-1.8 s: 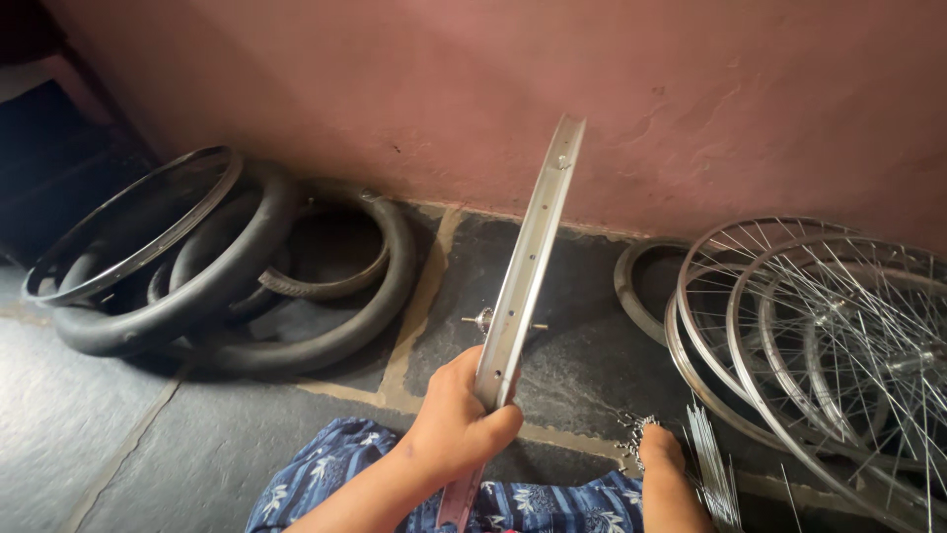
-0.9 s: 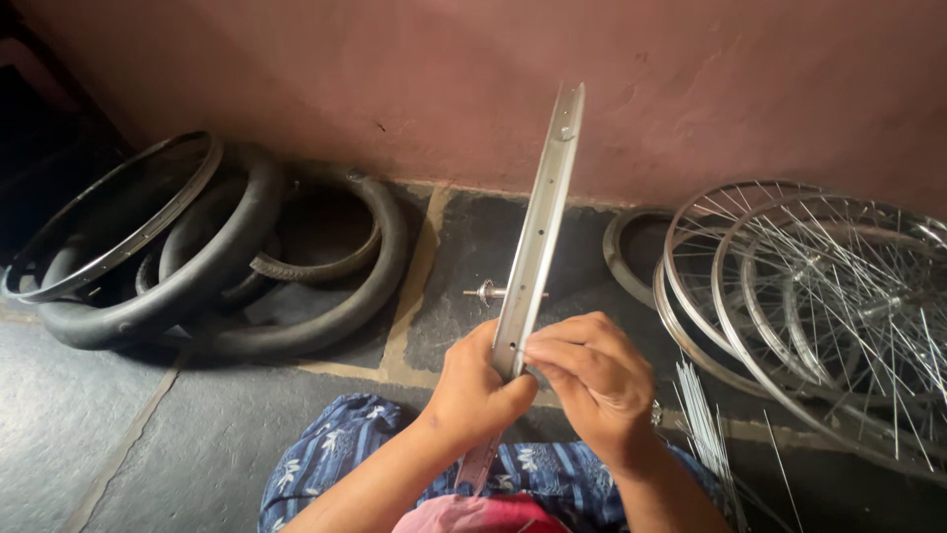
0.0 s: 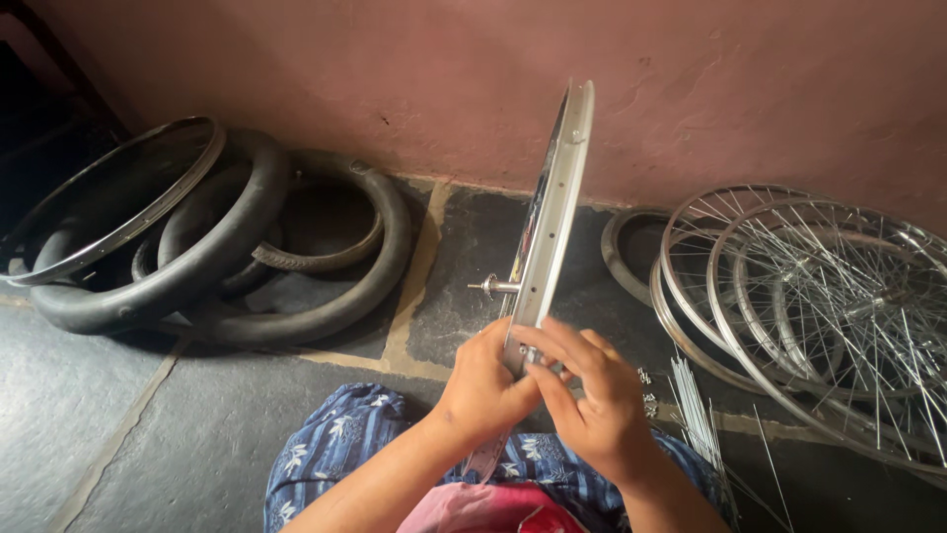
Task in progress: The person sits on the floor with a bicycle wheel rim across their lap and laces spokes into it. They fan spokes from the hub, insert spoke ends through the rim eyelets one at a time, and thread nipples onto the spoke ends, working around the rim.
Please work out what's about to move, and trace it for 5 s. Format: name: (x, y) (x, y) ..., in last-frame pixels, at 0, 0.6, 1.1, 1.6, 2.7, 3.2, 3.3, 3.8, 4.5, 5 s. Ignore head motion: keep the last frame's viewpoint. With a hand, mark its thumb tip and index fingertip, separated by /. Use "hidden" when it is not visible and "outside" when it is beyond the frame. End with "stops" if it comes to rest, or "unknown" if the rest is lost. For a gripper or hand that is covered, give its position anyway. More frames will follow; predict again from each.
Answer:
silver bicycle wheel rim with hub and spokes: (536, 278) (526, 277) (536, 279) (539, 282) (520, 276) (503, 274) (503, 273) (535, 238) (524, 272) (511, 275)
small metal spoke nipple: (525, 351) (516, 349) (519, 356) (525, 358) (494, 356) (459, 355) (463, 359) hidden hidden hidden
left hand: (540, 369)/(538, 339) (538, 364)/(532, 339) (538, 375)/(534, 337) (543, 377)/(542, 347) (513, 379)/(515, 352) (482, 379)/(486, 359) (485, 381)/(489, 361) (513, 289)/(501, 237) (535, 308)/(520, 281) (543, 325)/(497, 315)
right hand: (534, 367)/(546, 322) (512, 353)/(556, 317) (514, 372)/(567, 312) (517, 364)/(566, 324) (555, 348)/(594, 310) (496, 299)/(518, 316) (506, 293)/(515, 312) (509, 328)/(506, 336) (552, 327)/(546, 333) (523, 289)/(512, 288)

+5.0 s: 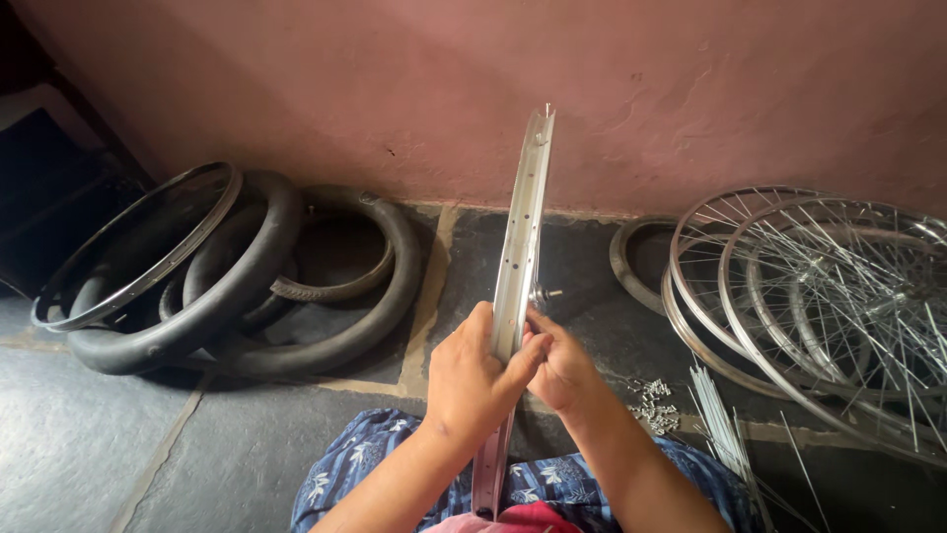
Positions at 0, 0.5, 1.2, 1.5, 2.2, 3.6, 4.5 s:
silver bicycle wheel rim with hub and spokes: (513, 293) (528, 293) (532, 294) (529, 281) (528, 269) (538, 271) (522, 295)
left hand: (548, 341)/(503, 333) (546, 353)/(525, 329) (544, 359)/(540, 331) (535, 355)/(531, 332) (536, 335)/(531, 308) (549, 340)/(543, 321) (535, 357)/(525, 321)
right hand: (532, 306)/(520, 306) (537, 311)/(524, 311) (542, 336)/(526, 340) (624, 383)/(636, 364) (653, 392)/(651, 388) (650, 372)/(651, 380) (556, 315)/(559, 260)

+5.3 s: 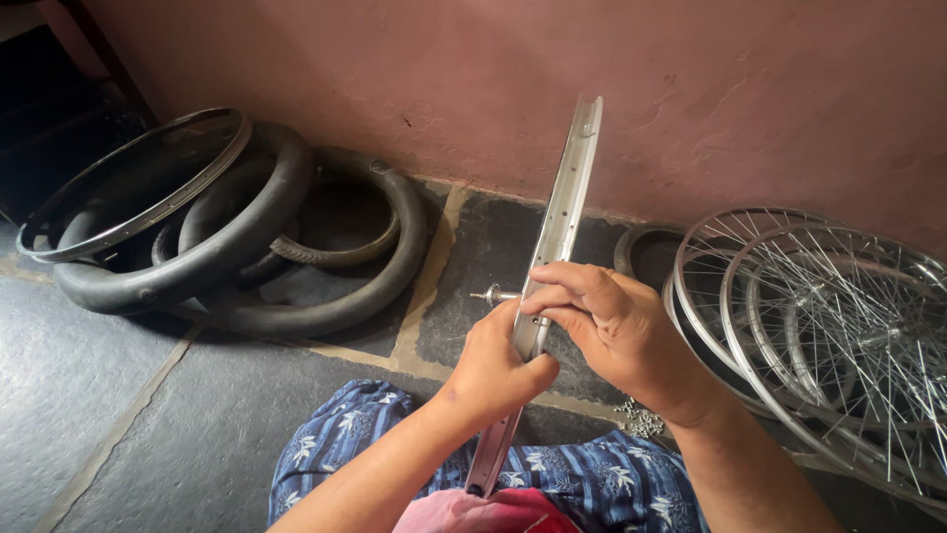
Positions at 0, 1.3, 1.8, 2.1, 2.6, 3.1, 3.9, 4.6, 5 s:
silver bicycle wheel rim with hub and spokes: (539, 287) (540, 291) (538, 287) (538, 287) (538, 288) (535, 281) (506, 279) (569, 257) (562, 247)
small metal spoke nipple: (533, 317) (532, 325) (530, 325) (533, 327) (534, 328) (505, 316) (467, 301) hidden hidden
left hand: (544, 356)/(540, 315) (550, 355)/(549, 316) (553, 354)/(550, 314) (553, 355)/(547, 316) (548, 357)/(545, 324) (544, 357)/(540, 325) (489, 337)/(493, 320) (589, 255)/(571, 195) (514, 372)/(514, 336)
right hand: (538, 317)/(539, 270) (529, 330)/(571, 292) (529, 341)/(562, 300) (531, 338)/(573, 287) (526, 336)/(579, 292) (525, 342)/(561, 308) (498, 290)/(512, 307) (533, 256)/(529, 257) (532, 304)/(526, 299)

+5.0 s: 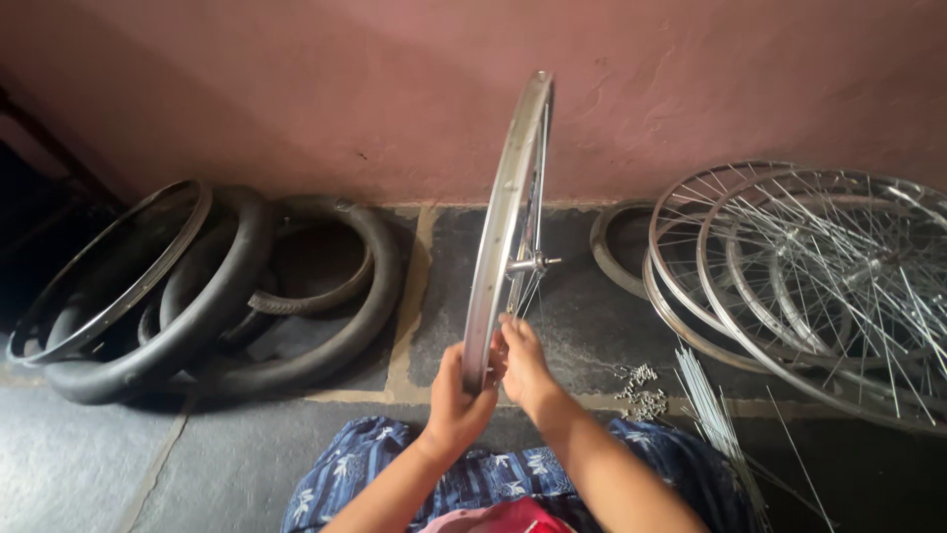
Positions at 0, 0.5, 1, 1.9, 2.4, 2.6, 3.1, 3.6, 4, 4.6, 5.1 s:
silver bicycle wheel rim with hub and spokes: (511, 249) (487, 284) (472, 294) (470, 298) (472, 299) (472, 299) (475, 291) (487, 269) (489, 267) (496, 285) (481, 289)
small metal spoke nipple: hidden hidden hidden hidden hidden hidden hidden hidden hidden (535, 304) (460, 320)
left hand: (489, 383)/(481, 347) (512, 317)/(485, 284) (513, 350)/(473, 306) (486, 355)/(468, 322) (497, 349)/(480, 329) (490, 354)/(476, 327) (490, 358)/(489, 335) (500, 335)/(497, 315) (505, 336)/(502, 316) (512, 338)/(504, 304) (500, 343)/(493, 301)
right hand: (501, 309)/(495, 306) (520, 332)/(511, 332) (503, 299)/(489, 305) (492, 318)/(475, 321) (509, 318)/(498, 321) (499, 323)/(481, 325) (512, 355)/(509, 346) (622, 391)/(629, 375) (628, 376)/(631, 371) (551, 315)/(539, 302) (472, 321)/(456, 296)

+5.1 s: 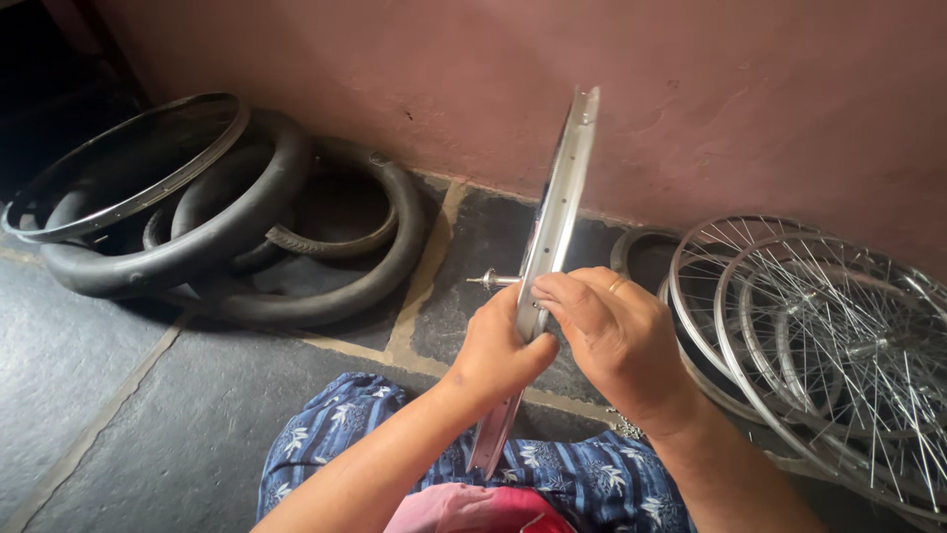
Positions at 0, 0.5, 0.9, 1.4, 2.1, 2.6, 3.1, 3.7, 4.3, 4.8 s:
small metal spoke nipple: (537, 302) (538, 312) (537, 320) (535, 321) (537, 327) (530, 333) (514, 336) (485, 348) stops
left hand: (548, 334)/(546, 291) (562, 332)/(553, 296) (561, 340)/(557, 309) (553, 344)/(546, 313) (548, 346)/(547, 318) (548, 350)/(542, 319) (528, 359)/(530, 328) (501, 374)/(510, 348) stops
right hand: (543, 306)/(545, 277) (541, 317)/(544, 279) (535, 322)/(567, 294) (530, 331)/(567, 287) (526, 340)/(556, 293) (531, 332)/(553, 315) (531, 338)/(567, 319) (511, 331)/(527, 302) (526, 321)/(532, 298) (513, 344)/(525, 307)

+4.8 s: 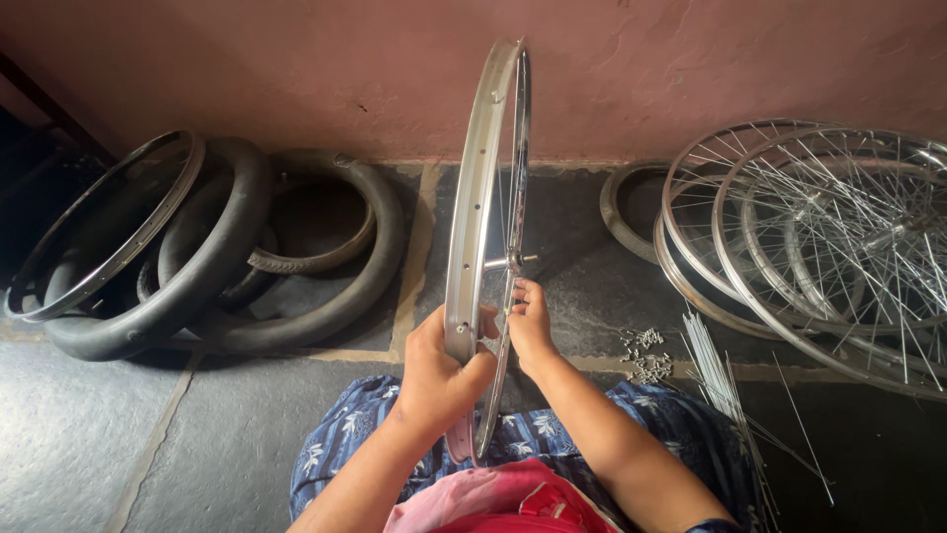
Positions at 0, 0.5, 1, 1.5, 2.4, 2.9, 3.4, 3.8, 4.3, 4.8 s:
silver bicycle wheel rim with hub and spokes: (485, 255) (487, 248) (491, 247) (508, 233) (540, 259) (525, 263) (503, 259) stops
small metal spoke nipple: (460, 327) (462, 307) (472, 308) hidden hidden hidden hidden hidden hidden hidden
left hand: (481, 348)/(487, 322) (481, 328)/(485, 298) (489, 332)/(496, 305) (521, 276)/(515, 233) (549, 312)/(544, 272) (523, 347)/(517, 291) (497, 354)/(490, 279) (501, 365)/(497, 292) (500, 376)/(498, 301) (491, 374)/(489, 308)
right hand: (508, 316)/(512, 275) (472, 329)/(494, 303) (484, 305)/(509, 274) (480, 320)/(503, 286) (533, 301)/(518, 292) (515, 270)/(500, 266) (546, 266)/(542, 257) (452, 281)/(459, 284) stops

